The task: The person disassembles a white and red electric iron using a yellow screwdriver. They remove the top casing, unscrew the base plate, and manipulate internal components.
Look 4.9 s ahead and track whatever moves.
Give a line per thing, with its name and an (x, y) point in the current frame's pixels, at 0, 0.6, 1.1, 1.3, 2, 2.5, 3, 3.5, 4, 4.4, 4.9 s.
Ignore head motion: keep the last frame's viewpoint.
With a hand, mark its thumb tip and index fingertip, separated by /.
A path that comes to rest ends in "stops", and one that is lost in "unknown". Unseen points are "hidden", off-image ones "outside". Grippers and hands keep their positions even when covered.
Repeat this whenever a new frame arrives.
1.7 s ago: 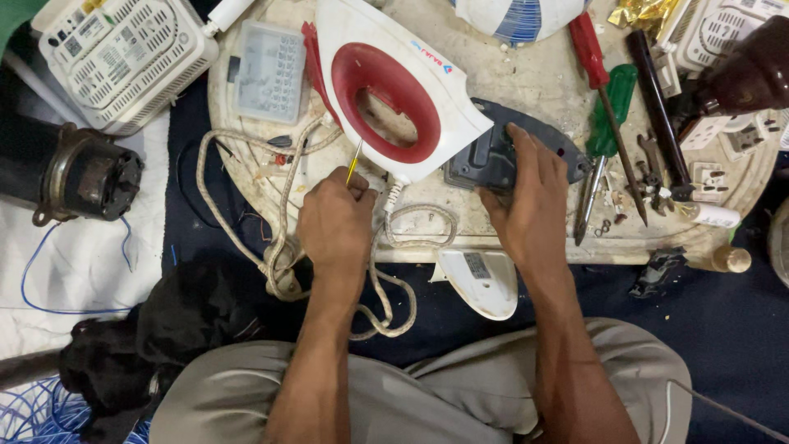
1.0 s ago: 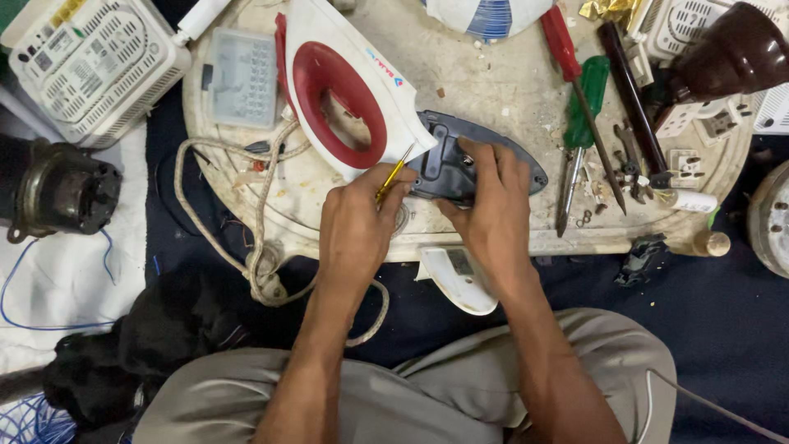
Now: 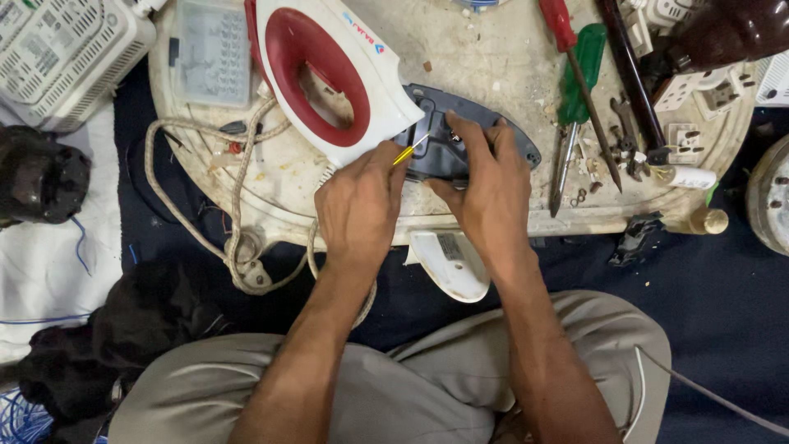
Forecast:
yellow screwdriver: (406, 154) (415, 161) (411, 158) (403, 157) (303, 150) (266, 120) (250, 127) (412, 172) (417, 171) (414, 172) (414, 181)
white and red iron casing: (328, 68) (328, 68) (328, 68) (328, 68) (328, 68) (336, 65) (329, 59) (297, 95) stops
dark grey iron base plate: (461, 141) (452, 140) (450, 138) (448, 144) (448, 152) (446, 154) (444, 154) (454, 156) stops
left hand: (407, 158)/(393, 162) (390, 172)/(395, 166) (395, 169)/(394, 163) (398, 168)/(389, 162) (341, 132)/(332, 127) (325, 114)/(310, 96) (306, 107)/(279, 114) (404, 178)/(403, 161) (388, 190)/(389, 182) (388, 185)/(389, 181) (390, 187)/(393, 172)
right hand: (431, 186)/(453, 116) (434, 187)/(448, 117) (415, 189)/(439, 109) (417, 194)/(438, 114) (414, 200)/(428, 109) (415, 199)/(430, 114) (413, 198)/(424, 122) (415, 199)/(420, 119) (419, 202)/(418, 121) (415, 203)/(418, 126) (408, 201)/(419, 126)

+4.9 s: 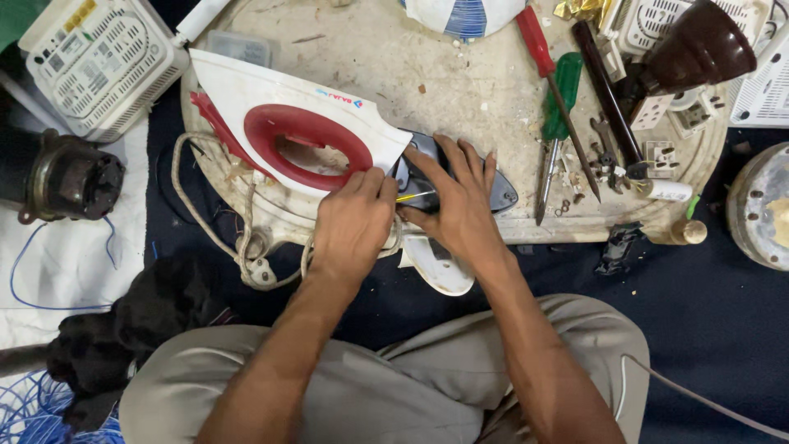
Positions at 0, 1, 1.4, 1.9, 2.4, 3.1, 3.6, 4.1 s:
yellow screwdriver: (406, 199) (372, 170) (380, 176) (384, 175) (388, 175) (399, 160) (407, 148) (395, 159)
left hand: (384, 203)/(387, 190) (387, 179)/(376, 143) (373, 166)/(372, 142) (361, 166)/(365, 144) (370, 160)/(367, 140) (393, 178)/(409, 138) (414, 162)/(416, 128) (403, 171)/(408, 140)
right hand: (401, 216)/(411, 151) (400, 205)/(405, 170) (398, 205)/(401, 172) (398, 204)/(399, 174) (398, 204)/(398, 174) (400, 201)/(407, 178) (398, 200)/(404, 169) (396, 198)/(405, 159)

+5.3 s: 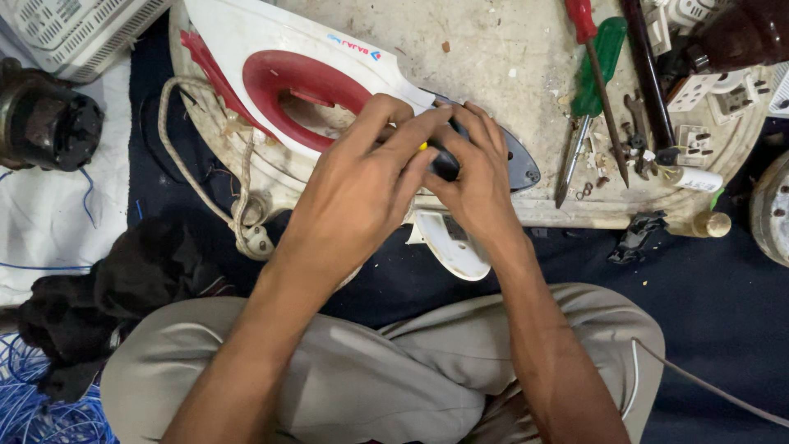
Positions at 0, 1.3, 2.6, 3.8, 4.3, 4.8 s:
yellow screwdriver: (423, 146) (406, 150) hidden hidden hidden hidden
left hand: (433, 162)/(446, 107) (404, 170)/(413, 78) (404, 143)/(413, 129) (400, 181)/(403, 178) (408, 180)/(400, 176) (403, 159)/(400, 145)

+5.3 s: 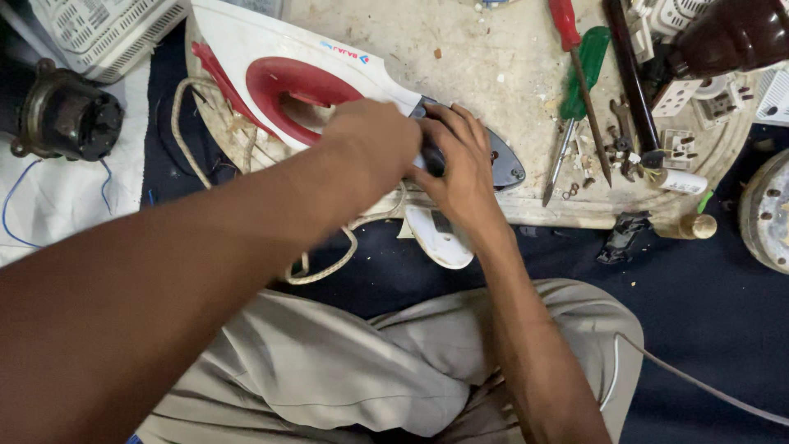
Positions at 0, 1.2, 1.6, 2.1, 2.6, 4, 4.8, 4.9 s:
left hand: (394, 161)/(392, 150) (413, 185)/(406, 181) (406, 160)/(400, 157) (393, 156)/(393, 148) (406, 149)/(389, 137) (401, 152)/(408, 145) (395, 124)/(393, 123) (385, 117)/(380, 109)
right hand: (408, 170)/(417, 122) (405, 166)/(416, 118) (409, 163)/(415, 141) (400, 174)/(417, 118) (400, 163)/(410, 144) (403, 170)/(415, 131) (401, 180)/(423, 107) (402, 181)/(418, 109)

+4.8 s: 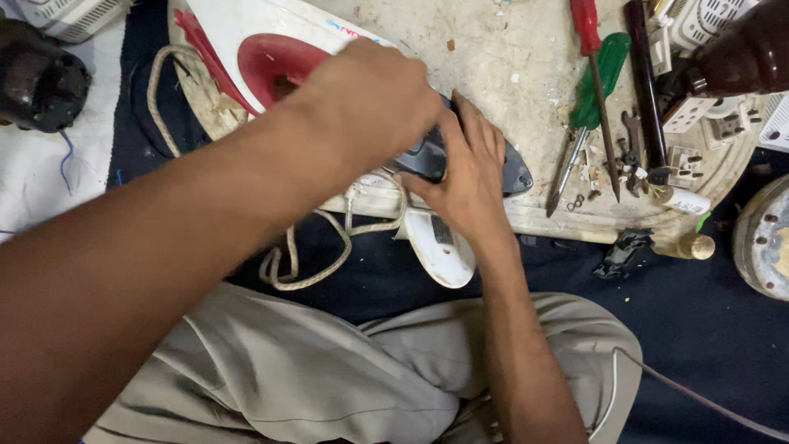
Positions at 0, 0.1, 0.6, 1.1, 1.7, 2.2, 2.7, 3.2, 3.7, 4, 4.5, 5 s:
yellow screwdriver: hidden hidden (356, 137) (384, 159) (387, 147) (376, 141) (369, 144) (370, 153) (370, 148) (372, 138) (355, 138) (353, 163)
left hand: (404, 122)/(402, 120) (397, 115)/(391, 105) (367, 138)/(346, 127) (386, 168)/(372, 163) (381, 162)/(379, 154) (371, 155)/(380, 146) (359, 148)/(379, 143) (361, 151)/(382, 143) (364, 146)/(383, 140) (361, 146)/(378, 139) (350, 139)/(368, 143) (349, 169)/(343, 155)
right hand: (403, 181)/(434, 106) (404, 182)/(429, 108) (408, 190)/(422, 114) (416, 185)/(427, 107) (421, 161)/(437, 102) (425, 161)/(439, 102) (428, 165)/(442, 110) (423, 188)/(427, 118) (419, 176)/(421, 117) (419, 176)/(419, 120) (402, 178)/(397, 135) (399, 175)/(410, 130)

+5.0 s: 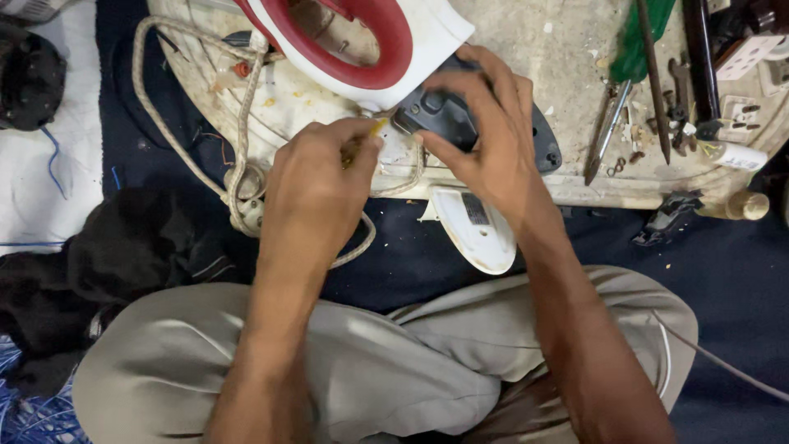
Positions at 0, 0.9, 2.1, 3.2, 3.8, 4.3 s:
yellow screwdriver: (374, 131) (403, 125) hidden hidden hidden hidden
left hand: (371, 138)/(362, 122) (381, 112)/(379, 119) (397, 113)/(394, 115) (413, 151)/(421, 133) (405, 150)/(413, 132) (427, 146)/(431, 132)
right hand: (423, 141)/(434, 87) (414, 162)/(423, 118) (414, 160)/(425, 122) (418, 160)/(428, 117) (416, 163)/(422, 118) (417, 167)/(424, 120)

